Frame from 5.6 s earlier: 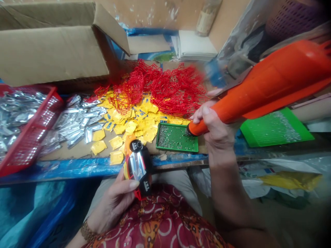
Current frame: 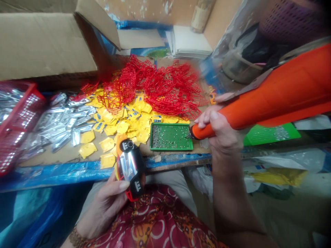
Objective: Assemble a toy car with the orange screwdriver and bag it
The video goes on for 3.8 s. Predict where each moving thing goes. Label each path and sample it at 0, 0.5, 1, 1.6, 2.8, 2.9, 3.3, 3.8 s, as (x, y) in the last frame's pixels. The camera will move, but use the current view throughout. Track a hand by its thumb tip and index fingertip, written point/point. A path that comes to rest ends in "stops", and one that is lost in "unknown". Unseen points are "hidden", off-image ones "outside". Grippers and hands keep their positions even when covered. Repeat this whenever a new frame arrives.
orange electric screwdriver: (269, 99) (273, 97) (265, 90) (254, 108) (259, 109) (259, 108) (262, 111) (266, 108)
right hand: (209, 112)/(220, 106) (217, 105)/(233, 92) (225, 95)/(247, 83) (208, 116)/(219, 108) (203, 124)/(212, 108) stops

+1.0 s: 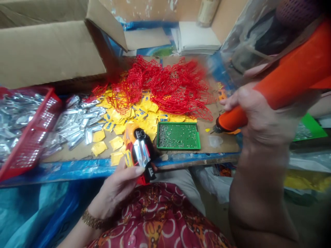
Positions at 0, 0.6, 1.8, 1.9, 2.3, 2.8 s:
orange electric screwdriver: (282, 84) (269, 104) (275, 105) (275, 104) (279, 107) (283, 104)
left hand: (143, 168)/(148, 150) (140, 169)/(144, 148) (142, 167)/(143, 145) (142, 167)/(142, 145) (142, 167)/(143, 146) (140, 170)/(144, 152)
right hand: (236, 91)/(260, 77) (217, 114)/(228, 105) (211, 122)/(221, 105) stops

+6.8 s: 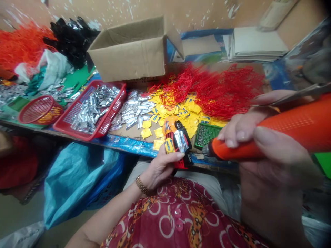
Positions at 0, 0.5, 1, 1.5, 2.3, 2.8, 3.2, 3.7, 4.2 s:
orange electric screwdriver: hidden (281, 132) (291, 132) (309, 127) hidden (313, 135) (266, 127) (241, 128) (279, 134)
orange, yellow and red toy car: (177, 142) (177, 142) (177, 143) (178, 146) (167, 162) (141, 165) (135, 149) (138, 131) (145, 150)
left hand: (185, 154)/(182, 137) (191, 156)/(185, 143) (191, 157)/(182, 141) (192, 165)/(179, 141) (159, 169)/(177, 157) (125, 171)/(153, 157) (118, 150)/(147, 139) (119, 130)/(153, 125) (137, 157)/(159, 147)

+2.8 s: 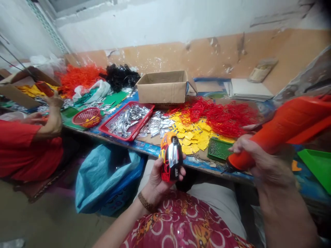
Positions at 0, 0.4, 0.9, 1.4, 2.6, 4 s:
orange electric screwdriver: (277, 132) (254, 129) (242, 131) (261, 132) (275, 132) (270, 96)
orange, yellow and red toy car: (171, 157) (164, 148) (167, 135) (171, 149) (180, 149) (191, 152)
left hand: (162, 158)/(179, 154) (154, 145)/(172, 142) (155, 133)/(177, 133) (167, 152)/(182, 150) (173, 142)/(189, 147) (192, 153)/(197, 150)
right hand: (238, 139)/(246, 129) (229, 133)/(234, 137) (226, 131)/(236, 132) (229, 136)/(240, 133) (246, 132)/(254, 128) unknown

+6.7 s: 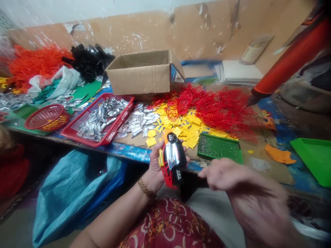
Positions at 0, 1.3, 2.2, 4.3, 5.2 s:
orange electric screwdriver: (290, 62) (290, 62) (290, 62) (291, 93) (264, 137)
orange, yellow and red toy car: (172, 158) (182, 156) (187, 157) (173, 147) (178, 150)
left hand: (166, 141)/(181, 142) (178, 141)/(180, 141) (182, 145)/(184, 144) (181, 155)/(179, 143) (189, 157)/(180, 146)
right hand: (222, 188)/(210, 187) (182, 172)/(194, 153) (188, 174)/(200, 158) (262, 105)/(250, 124) (321, 97)/(271, 103)

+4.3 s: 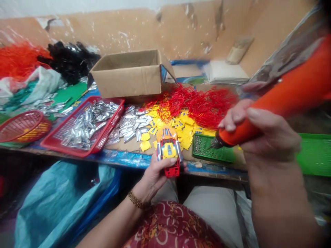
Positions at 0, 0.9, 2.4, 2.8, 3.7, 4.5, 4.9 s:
orange electric screwdriver: (279, 103) (264, 147) (271, 165) (276, 165) (291, 164) (293, 180) (283, 159)
orange, yellow and red toy car: (169, 151) (174, 154) (177, 156) (177, 157) (180, 157) stops
left hand: (177, 160)/(174, 146) (184, 161)/(175, 150) (185, 161)/(178, 149) (184, 161)/(179, 151) (187, 164)/(182, 149) (189, 168)/(182, 152) (186, 164)/(183, 150)
right hand: (251, 111)/(241, 128) (307, 109)/(262, 113) (225, 153)/(225, 162) unknown

